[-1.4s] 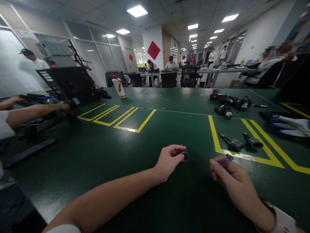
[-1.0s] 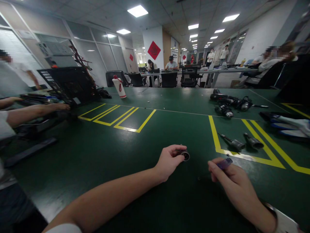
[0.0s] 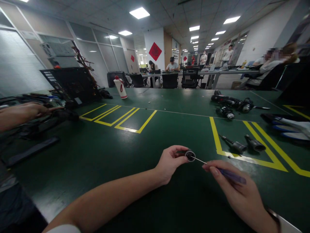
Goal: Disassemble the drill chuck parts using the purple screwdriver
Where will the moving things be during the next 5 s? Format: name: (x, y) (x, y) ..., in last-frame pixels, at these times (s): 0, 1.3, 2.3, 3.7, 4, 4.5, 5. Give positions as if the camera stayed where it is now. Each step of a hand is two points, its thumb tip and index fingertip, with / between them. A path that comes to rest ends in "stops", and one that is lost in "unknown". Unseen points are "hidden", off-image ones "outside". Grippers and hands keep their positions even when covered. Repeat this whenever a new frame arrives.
purple screwdriver: (219, 170) (210, 183) (217, 165) (216, 172) (213, 171) (209, 167) (208, 168)
metal drill chuck with shank: (188, 155) (187, 159) (192, 131) (187, 156) (186, 154) (185, 151) (184, 150)
left hand: (190, 160)/(189, 149) (187, 160)/(192, 153) (192, 132)/(194, 128) (194, 165)/(191, 159) (190, 160)/(190, 157) (190, 153)/(188, 152) (189, 152)/(187, 152)
right hand: (212, 171)/(206, 167) (205, 186)/(196, 174) (211, 167)/(206, 161) (210, 170)/(206, 175) (207, 169)/(203, 175) (206, 165)/(199, 164) (203, 167)/(198, 166)

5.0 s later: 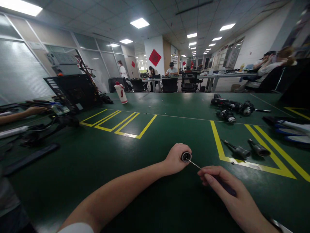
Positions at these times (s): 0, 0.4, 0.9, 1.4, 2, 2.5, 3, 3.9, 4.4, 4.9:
left hand: (191, 159)/(189, 158) (191, 158)/(189, 158) (193, 160)/(189, 160) (191, 159)/(189, 159) (191, 160)/(189, 160) (192, 159)/(189, 159) (192, 158)/(189, 157) (193, 165)/(191, 163) (192, 165)/(191, 163) (194, 163)/(190, 162)
right hand: (206, 176)/(201, 175) (206, 177)/(200, 175) (207, 176)/(201, 175) (207, 175)/(202, 176) (206, 175)/(201, 177) (206, 175)/(200, 174) (206, 175)/(199, 172) (209, 172)/(206, 178) (209, 172)/(206, 178) (210, 168)/(205, 171)

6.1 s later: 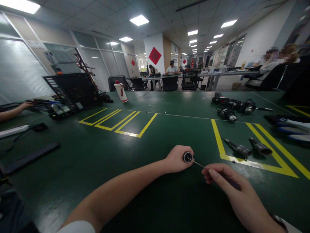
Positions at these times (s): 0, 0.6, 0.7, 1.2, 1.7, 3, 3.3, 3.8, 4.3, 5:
purple screwdriver: (215, 173) (215, 174) (215, 174) (215, 172) (215, 174) (215, 170) (215, 173) (217, 179) (215, 167) (219, 170)
left hand: (195, 162)/(191, 161) (196, 165)/(192, 161) (196, 165)/(192, 162) (196, 165)/(192, 163) (194, 164)/(192, 162) (196, 165)/(192, 162) (196, 166)/(192, 162) (196, 168)/(193, 164) (188, 157)/(188, 156) (188, 154)/(187, 156)
right hand: (210, 170)/(204, 172) (209, 172)/(205, 174) (211, 172)/(206, 175) (211, 168)/(205, 172) (209, 172)/(206, 175) (212, 163)/(208, 165) (209, 169)/(205, 172) (210, 178)/(205, 179) (210, 162)/(205, 166) (211, 164)/(210, 170)

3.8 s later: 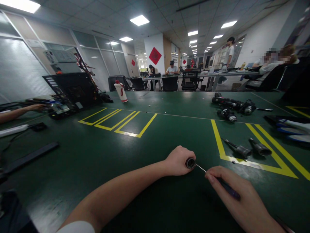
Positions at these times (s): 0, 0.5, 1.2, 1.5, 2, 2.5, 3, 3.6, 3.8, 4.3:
purple screwdriver: (217, 180) (215, 168) (219, 170) (214, 168) (208, 153) (207, 157) (207, 154) (208, 157) (210, 156) (215, 158)
metal drill chuck with shank: (190, 162) (186, 156) (186, 157) (183, 150) (183, 150) (184, 152) (184, 154) (186, 156) (186, 157) hidden
left hand: (195, 168)/(193, 164) (188, 157)/(188, 157) (188, 155)/(187, 156) (184, 152)/(185, 151) (186, 153)/(186, 151) (187, 155)/(187, 154) (187, 156)/(187, 155) (188, 156)/(187, 155) (190, 156)/(187, 156) (190, 154)/(187, 154)
right hand: (210, 178)/(205, 180) (210, 163)/(205, 166) (211, 164)/(210, 171) (207, 168)/(205, 168) (204, 150)/(203, 155) (199, 155)/(199, 161) (203, 150)/(203, 155) (202, 153)/(202, 159) (204, 152)/(206, 158) (205, 149)/(210, 160)

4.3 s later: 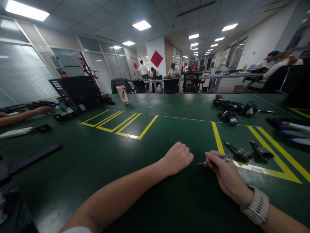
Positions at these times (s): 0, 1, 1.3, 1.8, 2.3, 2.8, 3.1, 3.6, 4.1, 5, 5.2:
purple screwdriver: (214, 161) (215, 161) (214, 161) (214, 161) (211, 163) (210, 160) (209, 163) (209, 164) (199, 177) (190, 162) (194, 162)
metal drill chuck with shank: hidden hidden hidden (182, 155) (184, 157) (185, 156) (185, 157) (186, 158) (175, 144) (177, 147) (178, 151)
left hand: (189, 157)/(187, 157) (190, 156)/(187, 156) (190, 158)/(189, 158) (190, 161)/(189, 157) (189, 159)/(189, 159) (189, 158)/(189, 158) (189, 158)/(188, 157) (189, 157)/(187, 158) (174, 145)/(177, 145) (181, 151)/(178, 145) (179, 156)/(181, 152)
right hand: (204, 152)/(209, 163) (205, 150)/(206, 162) (204, 152)/(202, 161) (199, 154)/(203, 162) (198, 157)/(199, 161) (197, 155)/(199, 160) (195, 159)/(197, 163) (195, 160)/(198, 165) (189, 188)/(188, 181) (186, 164)/(183, 164) (190, 165)/(186, 164)

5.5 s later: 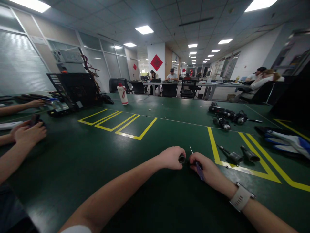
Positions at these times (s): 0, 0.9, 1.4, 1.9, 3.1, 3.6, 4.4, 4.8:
purple screwdriver: (197, 164) (186, 162) (204, 166) (219, 165) (239, 154) (228, 149) (235, 170) (240, 204)
metal drill chuck with shank: (182, 159) (178, 157) (192, 159) (210, 158) (212, 157) (209, 153) (185, 153) (186, 156)
metal drill chuck with shank: (232, 155) (232, 155) (232, 155) (232, 155) (233, 153) (218, 154) (212, 154) (212, 154)
left hand: (181, 167)/(184, 159) (176, 163)/(180, 156) (193, 167)/(198, 158) (212, 165)/(215, 156) (215, 162)/(219, 153) (212, 158)/(213, 145) (187, 160)/(190, 149) (188, 161)/(191, 151)
right hand: (193, 165)/(192, 166) (185, 161)/(180, 162) (204, 165)/(198, 167) (219, 164)/(212, 162) (230, 154)/(236, 154) (212, 147)/(215, 149) (229, 172)/(227, 166) (232, 207)/(223, 180)

